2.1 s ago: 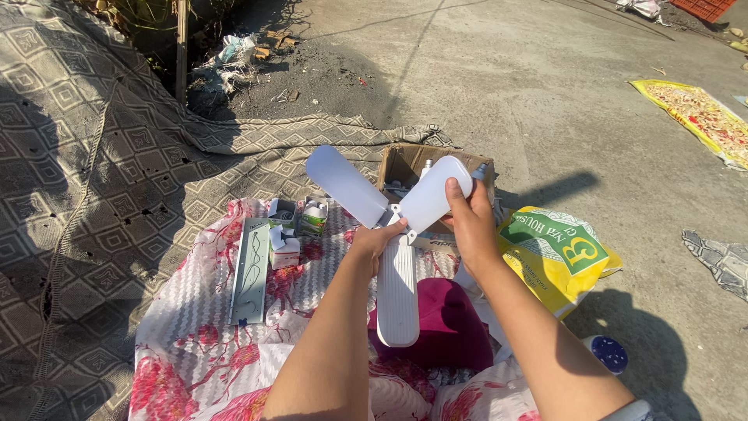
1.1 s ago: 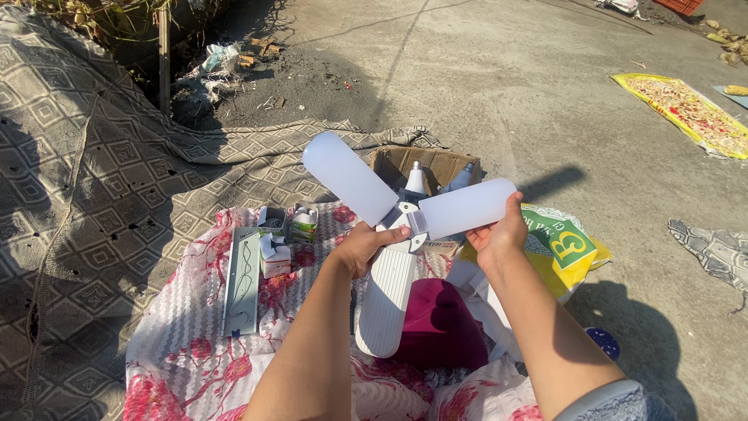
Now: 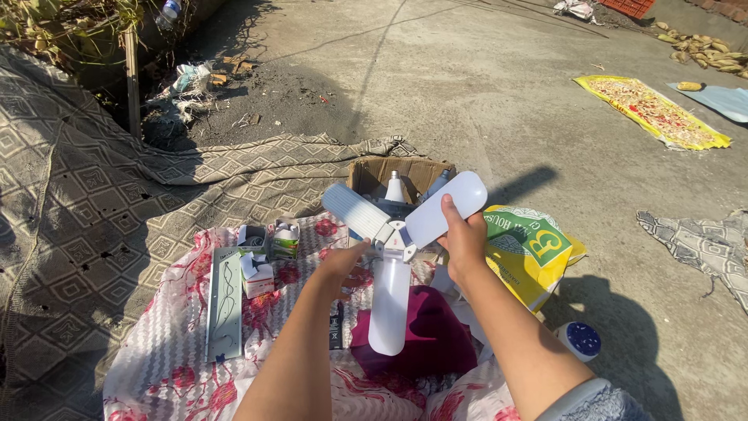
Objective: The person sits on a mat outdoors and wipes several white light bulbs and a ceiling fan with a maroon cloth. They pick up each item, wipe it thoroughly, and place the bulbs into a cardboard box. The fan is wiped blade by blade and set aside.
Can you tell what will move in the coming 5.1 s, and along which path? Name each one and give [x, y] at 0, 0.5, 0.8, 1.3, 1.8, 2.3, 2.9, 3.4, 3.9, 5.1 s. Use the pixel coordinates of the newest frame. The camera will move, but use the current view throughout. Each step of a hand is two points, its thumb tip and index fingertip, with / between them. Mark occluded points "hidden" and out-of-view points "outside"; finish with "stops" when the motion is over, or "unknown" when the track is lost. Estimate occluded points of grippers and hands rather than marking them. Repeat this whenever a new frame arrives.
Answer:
white three-blade fan-shaped light bulb: [394, 239] [361, 239] [362, 234] [359, 235] [328, 239] [320, 247] [307, 231] [336, 233] [370, 232] [330, 233]
maroon cloth: [421, 332] [421, 332] [421, 332] [421, 332] [403, 316] [408, 331] [405, 285] [417, 330] [409, 335] [419, 291]
left hand: [366, 244]/[360, 261] [325, 219]/[333, 244] [327, 213]/[341, 237] [349, 217]/[340, 236] [330, 222]/[300, 239] [317, 224]/[296, 241] [308, 222]/[328, 239] [339, 214]/[367, 248] [335, 214]/[363, 220] [294, 207]/[301, 210]
right hand: [445, 199]/[446, 198] [427, 189]/[419, 191] [447, 188]/[434, 194] [431, 209]/[420, 221] [453, 329]/[435, 329] [457, 341]/[439, 333] [446, 238]/[440, 237] [371, 230]/[366, 222] [373, 230]/[383, 218] [444, 246]/[444, 256]

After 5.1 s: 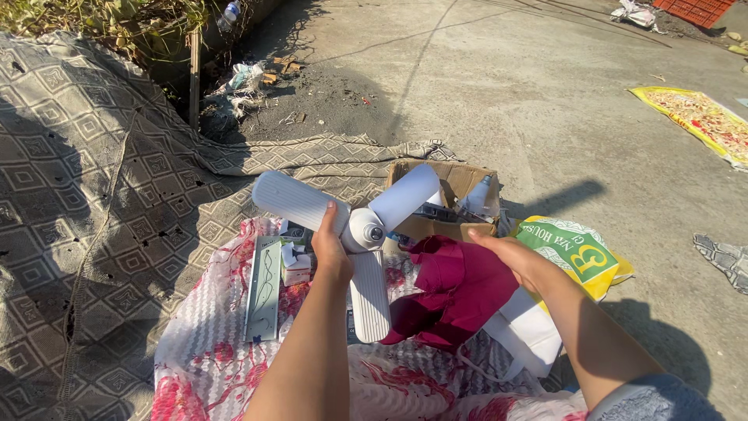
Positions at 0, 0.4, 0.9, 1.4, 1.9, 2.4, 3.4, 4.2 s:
white three-blade fan-shaped light bulb: [362, 230] [364, 234] [380, 239] [362, 249] [360, 248] [353, 251] [372, 252] [371, 268]
maroon cloth: [453, 290] [452, 302] [437, 286] [430, 290] [432, 293] [434, 296] [421, 307] [434, 304]
left hand: [330, 204]/[336, 207] [333, 205]/[337, 209] [359, 199]/[352, 212] [336, 210]/[339, 232] [334, 212]/[343, 234] [332, 212]/[336, 234] [348, 214]/[354, 236] [375, 293]/[365, 284]
right hand: [475, 251]/[473, 261] [477, 244]/[470, 246] [442, 230]/[434, 209] [434, 246]/[419, 213] [439, 238]/[434, 209] [452, 238]/[444, 214] [406, 247]/[398, 225] [424, 246]/[413, 226]

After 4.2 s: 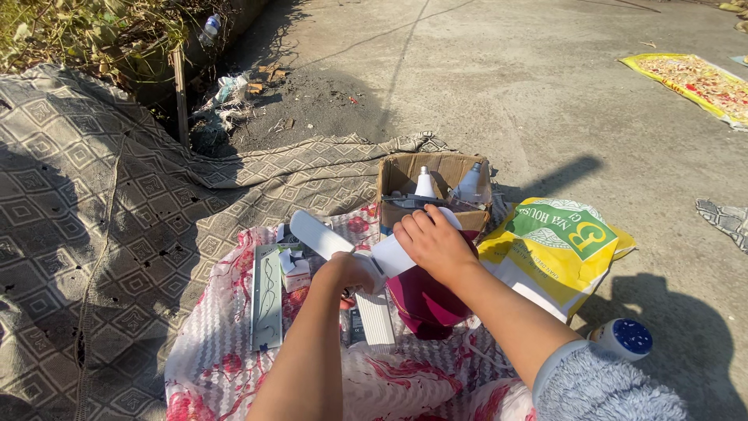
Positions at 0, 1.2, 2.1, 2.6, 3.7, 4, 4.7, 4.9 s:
white three-blade fan-shaped light bulb: [366, 268] [378, 250] [380, 247] [356, 236] [367, 220] [347, 225] [360, 231] [369, 217]
maroon cloth: [425, 297] [435, 315] [434, 308] [424, 290] [404, 294] [425, 298] [420, 300] [409, 300]
left hand: [372, 292]/[361, 284] [385, 260]/[364, 251] [396, 269]/[363, 251] [365, 249]/[334, 235] [380, 239]/[378, 234] [364, 243]/[360, 240] [376, 250]/[369, 252] [387, 231]/[383, 239]
right hand: [414, 241]/[401, 222] [393, 246]/[385, 225] [399, 236]/[392, 218] [418, 255]/[425, 226] [404, 227]/[393, 195] [435, 226]/[425, 199] [419, 230]/[409, 206] [396, 228]/[388, 199]

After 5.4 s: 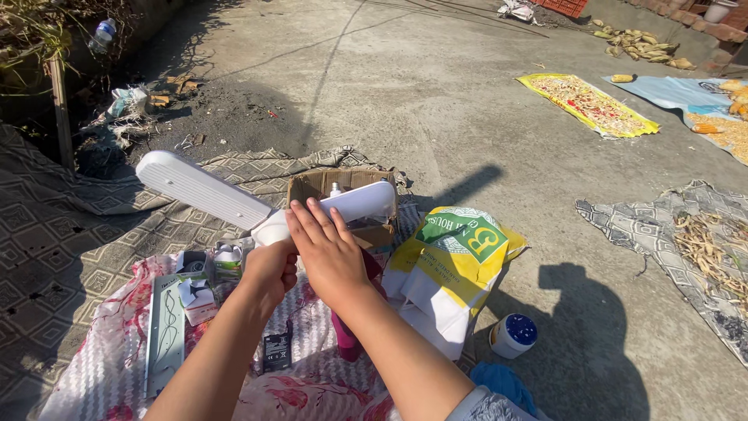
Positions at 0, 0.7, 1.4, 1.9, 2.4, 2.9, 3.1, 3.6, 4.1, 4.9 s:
white three-blade fan-shaped light bulb: [275, 230] [283, 254] [268, 259] [274, 259] [256, 265] [282, 268] [280, 270] [269, 266] [271, 270] [276, 274]
maroon cloth: [351, 322] [350, 329] [327, 314] [317, 325] [341, 290] [337, 300] [335, 302] [324, 293] [306, 320] [316, 334]
left hand: [299, 243]/[289, 249] [307, 278]/[297, 279] [295, 274]/[280, 277] [295, 282]/[283, 284] [275, 289]/[262, 291] [300, 289]/[295, 294] [301, 290]/[297, 294] [292, 287]/[287, 291] [292, 295]/[284, 299] [284, 301]/[278, 301]
right hand: [307, 244]/[291, 211] [326, 254]/[313, 224] [319, 243]/[295, 211] [316, 248]/[295, 212] [358, 227]/[352, 193] [340, 249]/[336, 211] [344, 242]/[337, 209] [356, 219]/[365, 183] [294, 267]/[286, 255] [304, 283]/[292, 280]

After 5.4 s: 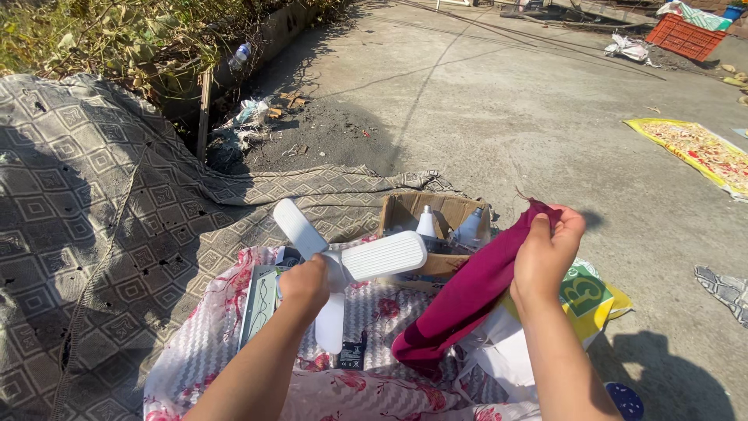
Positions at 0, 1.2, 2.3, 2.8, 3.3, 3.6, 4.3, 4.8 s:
white three-blade fan-shaped light bulb: [330, 270] [322, 225] [378, 234] [372, 235] [371, 234] [358, 229] [384, 239] [365, 234]
maroon cloth: [473, 292] [415, 335] [416, 336] [400, 346] [403, 358] [377, 368] [376, 362] [374, 355]
left hand: [317, 281]/[313, 268] [352, 232]/[349, 223] [368, 240]/[386, 253] [361, 240]/[383, 247] [345, 238]/[381, 250] [329, 229]/[374, 240] [353, 237]/[393, 251] [341, 235]/[380, 240]
right hand: [539, 213]/[542, 207] [422, 252]/[407, 258] [397, 263]/[400, 265] [387, 261]/[393, 261] [387, 288]/[370, 269] [387, 322]/[364, 302] [392, 300]/[372, 278] [386, 310]/[365, 290]

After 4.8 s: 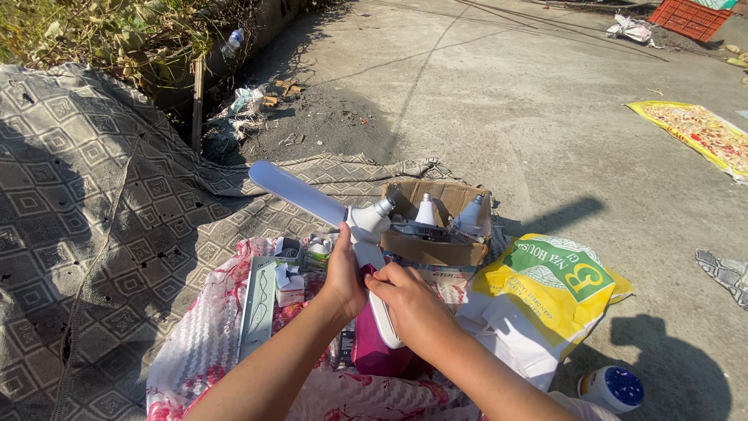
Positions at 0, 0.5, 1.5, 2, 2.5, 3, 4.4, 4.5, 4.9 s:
white three-blade fan-shaped light bulb: [366, 223] [356, 224] [367, 214] [330, 213] [311, 228] [303, 236] [344, 221] [344, 216] [360, 207]
maroon cloth: [376, 345] [374, 346] [379, 343] [380, 339] [384, 334] [378, 330] [387, 345] [391, 344] [396, 344]
left hand: [342, 225]/[381, 230] [345, 224]/[378, 237] [355, 223]/[377, 228] [322, 218]/[353, 221] [307, 231]/[342, 230] [300, 236]/[322, 236] [331, 225]/[369, 234] [333, 221]/[368, 230] [347, 217]/[370, 224]
right hand: [388, 300]/[367, 280] [378, 310]/[363, 300] [383, 282]/[363, 268] [392, 301]/[369, 284] [400, 297]/[381, 279] [392, 308]/[374, 282] [400, 305]/[379, 298] [402, 311]/[378, 308] [406, 300]/[382, 295]

